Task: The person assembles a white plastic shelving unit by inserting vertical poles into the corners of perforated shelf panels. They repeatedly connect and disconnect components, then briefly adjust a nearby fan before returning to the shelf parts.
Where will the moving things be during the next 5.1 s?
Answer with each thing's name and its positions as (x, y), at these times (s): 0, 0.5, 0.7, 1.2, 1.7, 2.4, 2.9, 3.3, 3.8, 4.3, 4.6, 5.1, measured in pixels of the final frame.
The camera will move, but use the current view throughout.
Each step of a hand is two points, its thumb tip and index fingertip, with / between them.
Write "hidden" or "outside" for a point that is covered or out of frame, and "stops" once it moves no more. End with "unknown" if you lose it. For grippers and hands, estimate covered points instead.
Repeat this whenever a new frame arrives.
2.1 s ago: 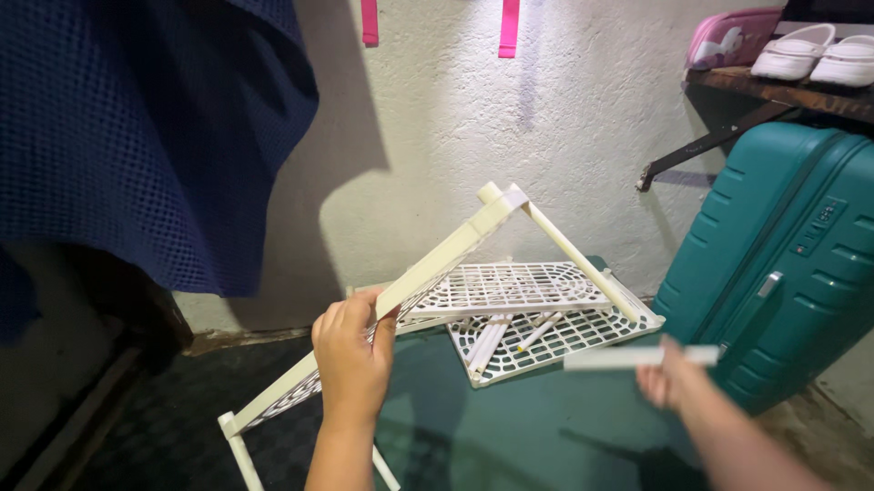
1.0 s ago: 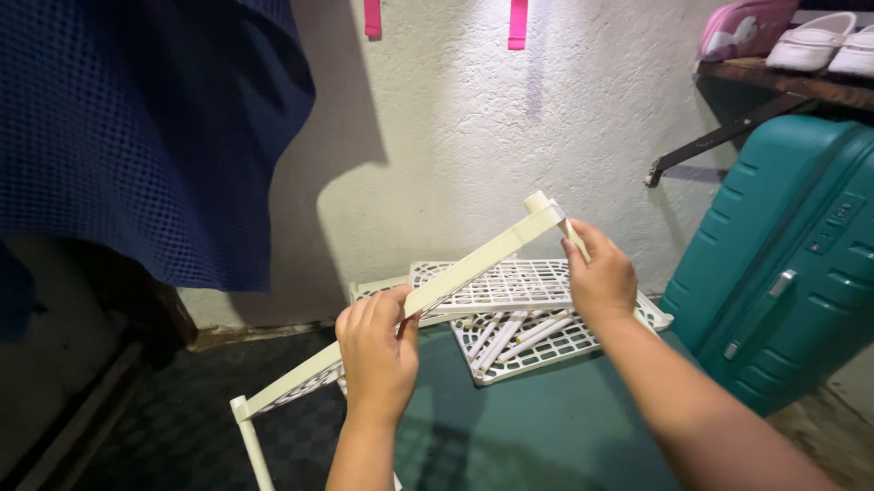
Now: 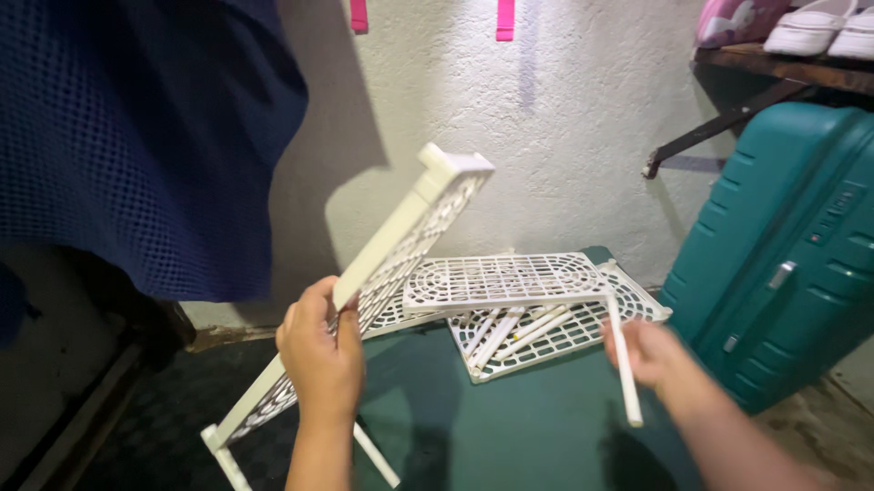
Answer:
white perforated shelf panel: (355, 297) (350, 290) (384, 302) (406, 317) (388, 257) (387, 248) (426, 216) (389, 236) (332, 229) (336, 239) (324, 244) (273, 239)
white plastic pole: (623, 357) (544, 325) (523, 319) hidden hidden hidden hidden hidden hidden hidden hidden hidden
white plastic pole: (373, 451) (481, 405) (520, 400) (612, 413) (596, 356) (571, 351) (567, 381) (558, 375) (594, 343) hidden hidden hidden
white plastic pole: (232, 469) (378, 487) (411, 484) (481, 478) (537, 473) (539, 461) (466, 473) (494, 475) (503, 443) (511, 439) (525, 431) (489, 371)
left hand: (353, 303)/(342, 284) (331, 303)/(316, 302) (358, 308)/(349, 309) (368, 306)/(353, 288) (431, 341)/(422, 318) (419, 329)/(409, 316) (425, 337)/(414, 314) (399, 329)/(386, 311) (376, 323)/(363, 312) (384, 328)/(375, 322) (388, 326)/(380, 322) (381, 324)/(368, 312)
right hand: (618, 320)/(604, 325) (575, 298)/(573, 290) (521, 376)/(522, 347) (565, 413)/(566, 409) (549, 357)/(547, 351) (541, 352)/(541, 345) (529, 365)/(537, 383) (531, 362)/(541, 374) (600, 329)/(592, 331) (511, 375)/(513, 359) (514, 388)/(498, 408) (521, 375)/(488, 360)

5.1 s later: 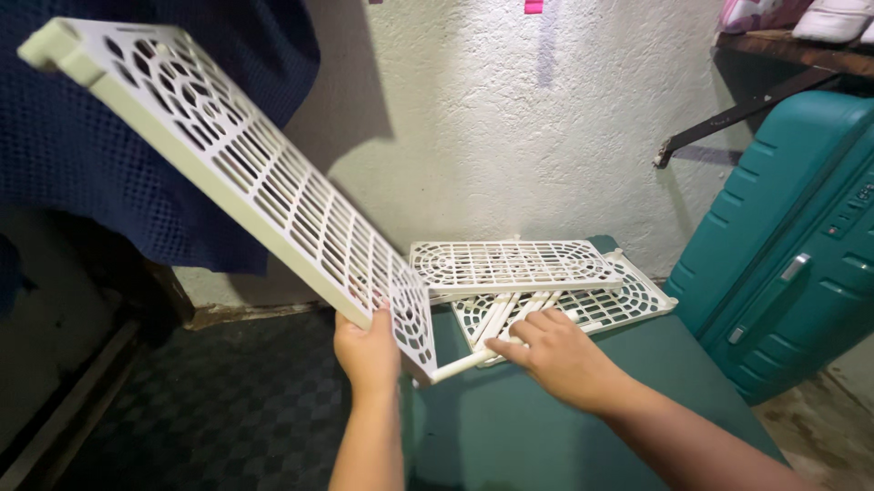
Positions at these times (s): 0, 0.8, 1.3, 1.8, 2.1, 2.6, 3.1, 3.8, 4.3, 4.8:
white perforated shelf panel: (280, 205) (347, 187) (343, 187) (420, 214) (504, 247) (525, 312) (476, 266) stops
white plastic pole: (492, 352) (501, 372) (589, 363) (533, 320) (542, 293) hidden hidden hidden hidden hidden
left hand: (384, 301)/(371, 288) (409, 303)/(400, 288) (391, 306)/(382, 293) (416, 332)/(409, 302) (459, 349)/(468, 308) (470, 355)/(485, 328) (440, 320)/(452, 297) (544, 137)/(562, 117) outside unknown
right hand: (524, 357)/(492, 341) (501, 383)/(505, 369) (589, 360)/(582, 366) (520, 325)/(519, 316) (494, 326)/(495, 311) (530, 330)/(511, 329) (493, 295)/(483, 307) (613, 180)/(594, 172) outside unknown

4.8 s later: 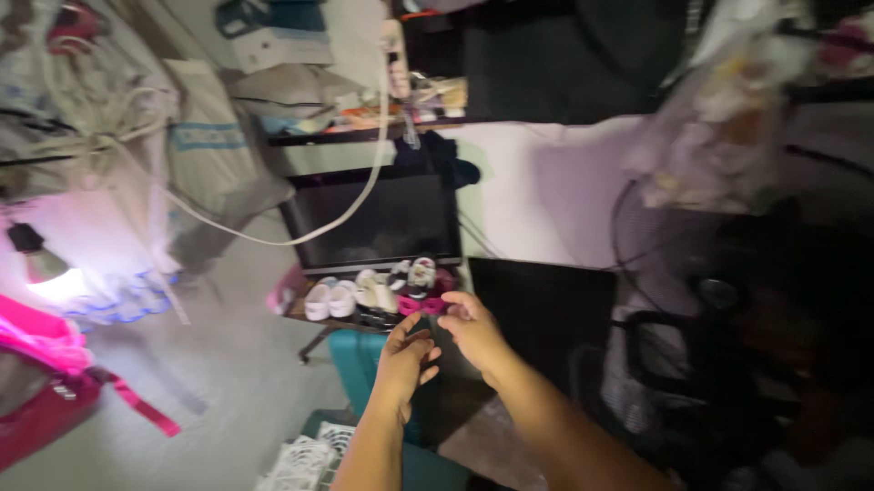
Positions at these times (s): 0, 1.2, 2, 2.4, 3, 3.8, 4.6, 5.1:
black electric fan with blue hub: hidden (574, 417) (475, 439) (406, 426) (423, 402) (456, 353) (470, 289) (463, 261)
left hand: (427, 343)/(417, 314) (538, 327)/(500, 308) (424, 330)/(400, 324) (361, 322)/(348, 320) (366, 320)/(357, 312) (439, 329)/(411, 280) (479, 249)/(448, 212) (477, 227)/(437, 196)
right hand: (441, 320)/(443, 299) (558, 354)/(589, 331) (427, 358)/(447, 323) (353, 397)/(366, 341) (372, 331)/(405, 294) (430, 282)/(437, 281) (455, 209)/(458, 206) (444, 206)/(456, 191)

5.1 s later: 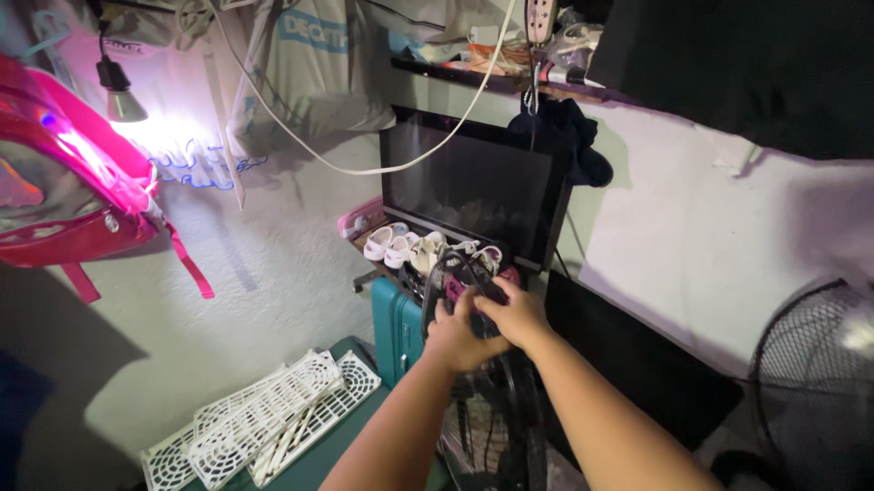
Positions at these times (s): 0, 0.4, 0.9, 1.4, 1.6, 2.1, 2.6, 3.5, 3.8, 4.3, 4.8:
black electric fan with blue hub: (485, 382) (492, 358) (508, 350) (531, 349) (519, 346) (521, 374) (498, 413) (530, 421) (528, 406) (536, 396) (542, 414)
left hand: (510, 347)/(469, 286) (478, 315)/(441, 289) (497, 322)/(467, 306) (512, 330)/(488, 301) (494, 308)/(468, 268) (499, 333)/(482, 312) (493, 335)/(455, 322) (545, 455)/(485, 358) outside/(503, 381) (560, 406)/(531, 313) (568, 386)/(521, 323)
right hand: (475, 301)/(497, 278) (481, 281)/(499, 271) (507, 269)/(521, 270) (532, 263)/(532, 257) (517, 257)/(516, 250) (528, 295)/(537, 283) (501, 327)/(524, 317) (520, 347)/(557, 318) (539, 376)/(576, 341) (558, 313)/(603, 298) (545, 311)/(582, 290)

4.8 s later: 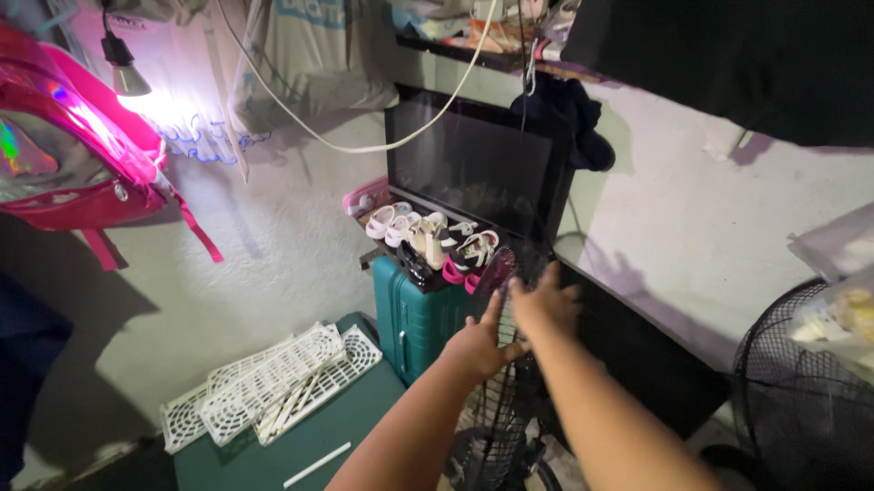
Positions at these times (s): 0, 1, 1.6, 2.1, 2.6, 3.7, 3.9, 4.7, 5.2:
white plastic pole: (317, 465) (317, 465) (317, 465) (317, 465) (317, 465) hidden hidden (319, 439) (350, 397)
black electric fan with blue hub: (512, 382) (540, 354) (539, 361) (529, 377) (501, 332) hidden hidden hidden hidden
left hand: (527, 352)/(490, 293) (532, 349)/(495, 314) (510, 370)/(477, 340) (403, 394)/(391, 367) (215, 385)/(214, 366) (267, 416)/(267, 408) (276, 421)/(274, 410) (287, 417)/(287, 409) (279, 442)/(281, 434)
right hand: (512, 282)/(552, 264) (542, 314)/(588, 273) (550, 327)/(585, 278) (481, 358)/(495, 298) (369, 373)/(379, 329) (345, 417)/(349, 412) (352, 403)/(352, 398) (331, 451)/(326, 446) (363, 400)/(361, 390)

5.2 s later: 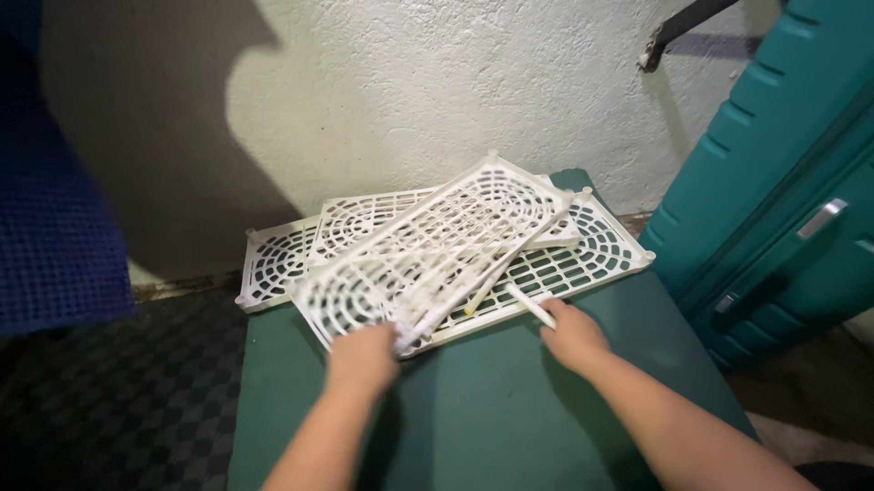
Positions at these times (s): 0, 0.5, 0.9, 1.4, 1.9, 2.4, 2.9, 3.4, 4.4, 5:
white perforated shelf panel: (434, 256) (444, 289) (418, 292) (382, 319) (394, 350) (429, 395) (436, 392) stops
white perforated shelf panel: (437, 226) (437, 226) (437, 226) (437, 226) (437, 226) (437, 226) (450, 212) (452, 217) (438, 324) (459, 291)
white plastic pole: (553, 323) (547, 386) (548, 379) (532, 387) (612, 224) (587, 315) (563, 328) (564, 328) (627, 319) (646, 269)
left hand: (383, 356)/(388, 341) (390, 319)/(377, 288) (368, 314)/(353, 305) (335, 321)/(339, 303) (374, 308)/(399, 283) (422, 344)/(432, 332) (394, 269)/(402, 243) (410, 278)/(410, 253) (339, 339)/(315, 299) (276, 310)/(289, 303)
right hand: (545, 332)/(542, 311) (502, 335)/(504, 311) (494, 331)/(488, 295) (518, 379)/(524, 361) (581, 224)/(608, 210) (545, 327)/(540, 308) (535, 332)/(523, 312) (529, 326)/(530, 313) (585, 319)/(583, 310) (642, 237)/(622, 254)

